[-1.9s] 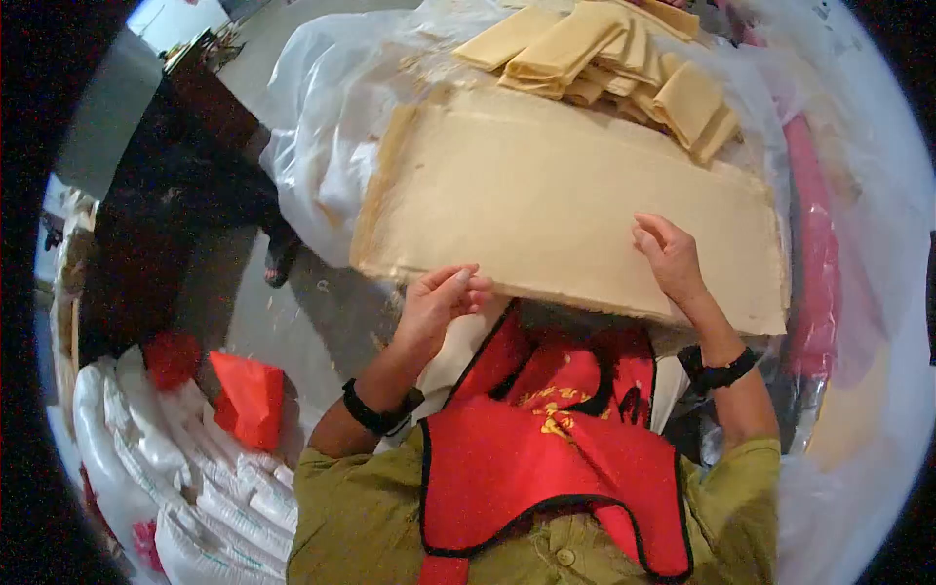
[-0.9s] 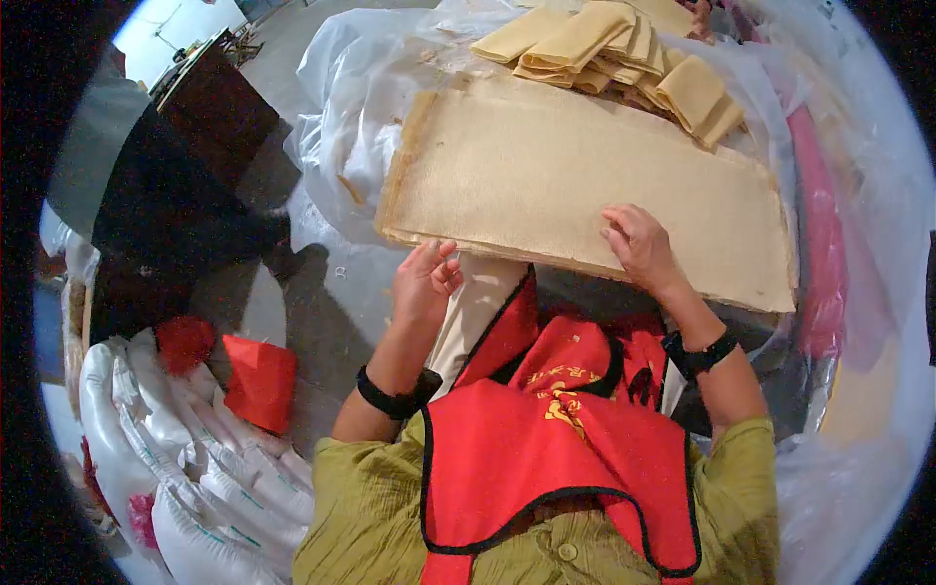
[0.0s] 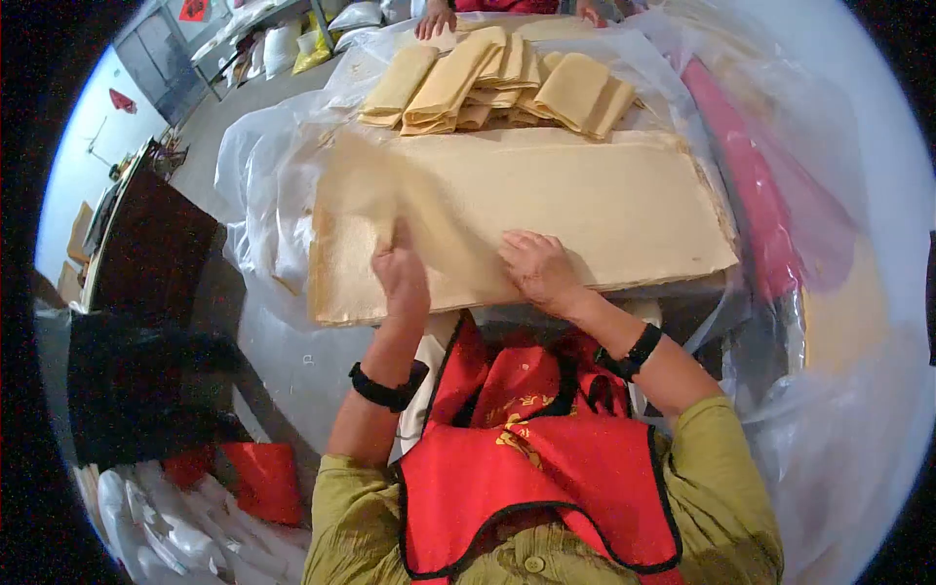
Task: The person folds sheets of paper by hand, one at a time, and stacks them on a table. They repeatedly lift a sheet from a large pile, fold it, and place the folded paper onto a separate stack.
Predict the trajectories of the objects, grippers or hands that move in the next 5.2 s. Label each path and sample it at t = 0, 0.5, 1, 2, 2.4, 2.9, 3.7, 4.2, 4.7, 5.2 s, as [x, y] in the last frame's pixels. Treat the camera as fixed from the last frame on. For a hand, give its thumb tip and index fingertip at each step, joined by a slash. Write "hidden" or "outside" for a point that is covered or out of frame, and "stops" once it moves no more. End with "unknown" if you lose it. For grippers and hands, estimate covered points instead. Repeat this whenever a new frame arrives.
tan paper sheet: [534, 209] [547, 211] [548, 213] [590, 105] [528, 209] [533, 215] [464, 197] [466, 217] [493, 218] [502, 220]
left hand: [411, 225]/[409, 208] [549, 269]/[550, 246] [491, 229]/[473, 212] [464, 200]/[494, 209] [468, 242]/[466, 233] [513, 294]/[494, 238] [441, 243]/[455, 242] [389, 213]/[370, 212] [491, 235]/[484, 196] [519, 274]/[512, 229]
right hand: [509, 274]/[505, 252] [535, 311]/[530, 288] [531, 297]/[548, 248] [598, 154]/[583, 133] [556, 281]/[549, 254] [676, 220]/[691, 214] [466, 215]/[478, 171] [465, 250]/[469, 200] [481, 232]/[476, 206] [535, 238]/[536, 210]

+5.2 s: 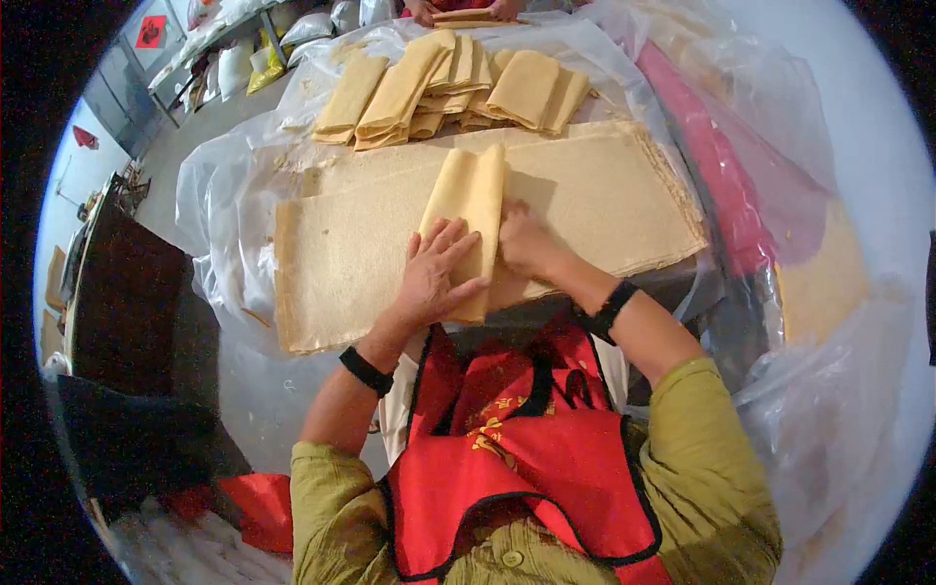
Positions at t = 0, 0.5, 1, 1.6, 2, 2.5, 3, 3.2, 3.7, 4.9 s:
tan paper sheet: [464, 227] [467, 235] [471, 247] [413, 156] [427, 71] stops
tan paper sheet: hidden hidden [476, 228] [476, 228] [476, 228] [476, 228] [476, 228] [476, 228] [482, 235] [544, 163]
left hand: [483, 284]/[473, 238] [445, 231]/[429, 205] [425, 219]/[434, 222] [310, 175]/[335, 176] [303, 328]/[318, 322] [402, 344]/[413, 337] [437, 318]/[449, 325] [420, 319]/[436, 330] [402, 322]/[417, 334] [500, 226]/[503, 223]
right hand: [497, 243]/[496, 215] [486, 223]/[499, 181] [479, 247]/[478, 244] [462, 195]/[460, 199] [454, 199]/[455, 192] [571, 300]/[572, 288] [646, 283]/[651, 271] [653, 278]/[658, 264] [655, 280]/[661, 266] [565, 222]/[562, 198]

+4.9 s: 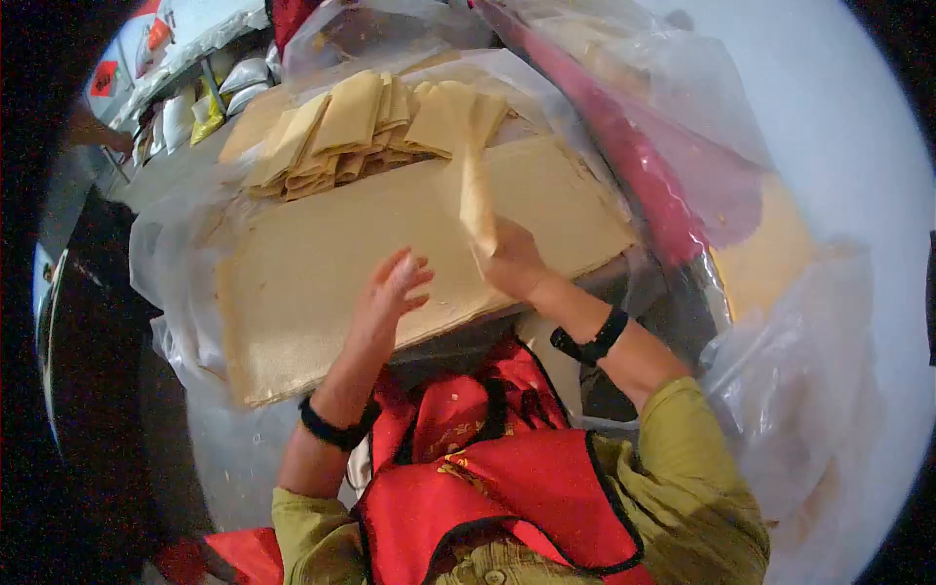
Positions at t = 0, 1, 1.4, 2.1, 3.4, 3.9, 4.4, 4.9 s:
tan paper sheet: [474, 190] [426, 250] [424, 246] [394, 238] [362, 254] [386, 268] [423, 248] [433, 252]
left hand: [406, 257]/[416, 254] [356, 313]/[350, 296] [354, 310]/[345, 292] [428, 339]/[424, 319] [381, 288]/[372, 245] [407, 306]/[407, 270] [320, 280]/[312, 266] [366, 271]/[341, 239]
right hand: [477, 244]/[473, 222] [455, 249]/[469, 247] [424, 228]/[433, 232] [383, 187]/[387, 191] [411, 290]/[410, 253] [441, 208]/[434, 224] [437, 231]/[438, 230] [446, 225]/[452, 202]

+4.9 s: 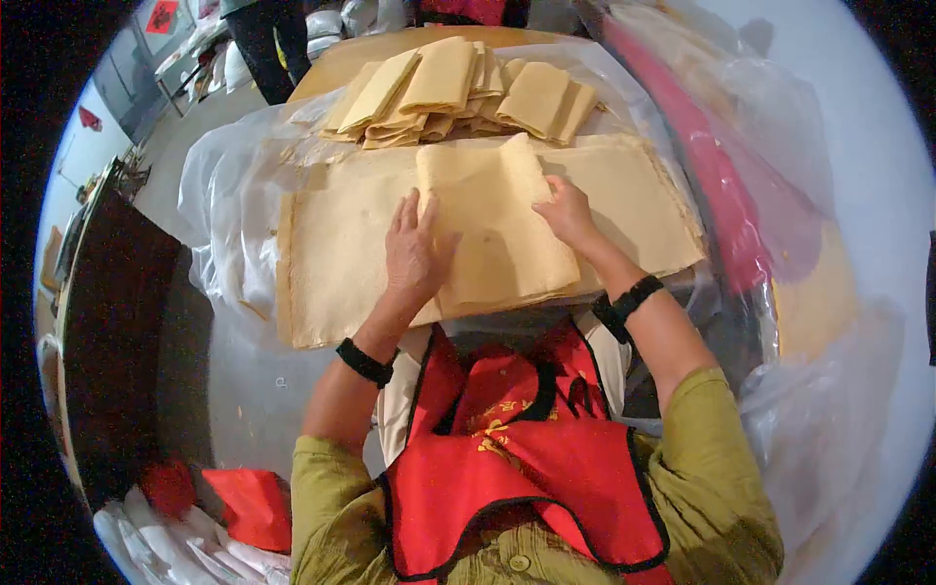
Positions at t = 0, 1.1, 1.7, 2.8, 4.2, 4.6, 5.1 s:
tan paper sheet: [494, 227] [501, 206] [516, 216] [529, 223] [541, 65] [549, 88] [549, 88]
left hand: [453, 235]/[432, 198] [511, 196]/[506, 189] [563, 235]/[551, 196] [559, 245]/[544, 205] [418, 264]/[428, 264] [343, 345]/[349, 338] [330, 349]/[332, 342]
right hand: [536, 204]/[545, 182] [522, 233]/[520, 203] [571, 190]/[532, 192] [537, 194]/[533, 168] [560, 77]/[556, 93] [507, 233]/[505, 212] [482, 291]/[477, 254]

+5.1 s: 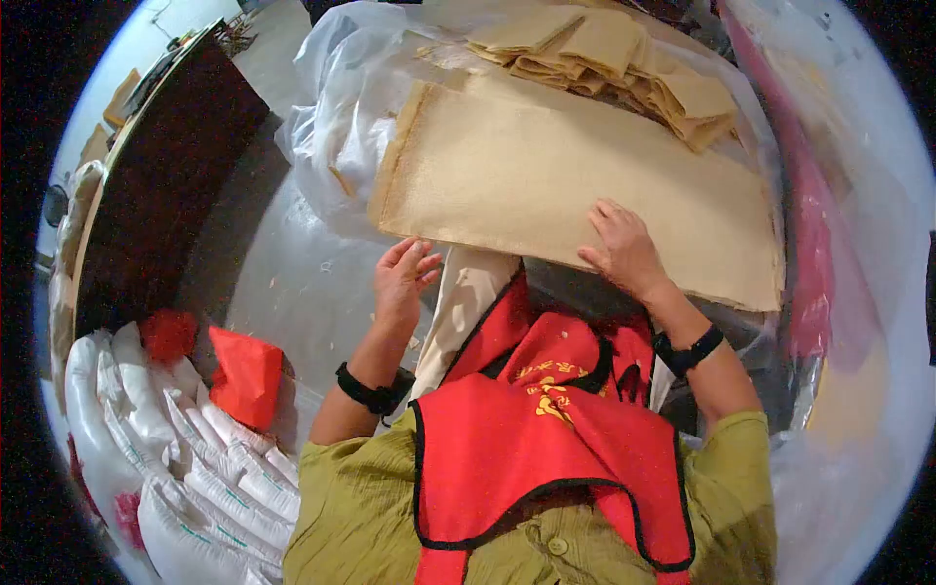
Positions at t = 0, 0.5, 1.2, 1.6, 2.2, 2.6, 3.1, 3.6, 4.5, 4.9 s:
tan paper sheet: [578, 187] [578, 187] [598, 187] [615, 167] [619, 191] [621, 197] [664, 157] [627, 198] [605, 207] [604, 191]
left hand: [417, 243]/[419, 238] [419, 228]/[423, 227] [476, 193]/[466, 187] [620, 235]/[637, 198] [600, 235]/[595, 190] [592, 174]/[585, 178] [583, 156]/[588, 172] [583, 160]/[604, 179] [500, 172]/[489, 155] [604, 293]/[615, 222]
right hand: [589, 248]/[599, 211] [557, 263]/[568, 210] [584, 239]/[600, 200] [594, 242]/[603, 221] [634, 254]/[650, 226] [617, 273]/[646, 226] [699, 199]/[698, 204] [622, 231]/[621, 215] [723, 284]/[726, 278] [705, 281]/[711, 273]

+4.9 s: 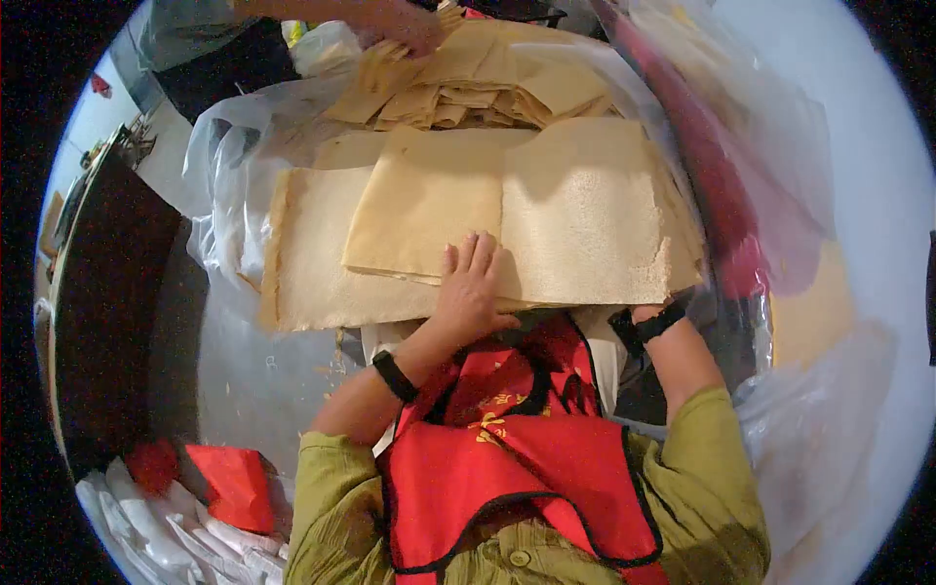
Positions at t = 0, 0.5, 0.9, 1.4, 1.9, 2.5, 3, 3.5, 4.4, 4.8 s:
tan paper sheet: [497, 212] [438, 206] [430, 215] [443, 214] [487, 205] [497, 207] [500, 215] [499, 210] [443, 72] [440, 78]
left hand: [512, 318]/[500, 248] [499, 281]/[479, 245] [406, 247]/[408, 242] [374, 215]/[354, 202] [499, 220]/[478, 181] [517, 251]/[505, 197] [523, 258]/[516, 214] [478, 204]/[469, 191] [376, 177]/[390, 180] [322, 338]/[328, 329]
right hand: [620, 266]/[625, 255] [483, 175]/[494, 147] [440, 206]/[452, 174] [440, 217]/[451, 181] [481, 209]/[469, 203] [507, 200]/[498, 190] [519, 181]/[524, 155] [516, 196]/[539, 161] [487, 108]/[484, 111] [476, 233]/[471, 214]

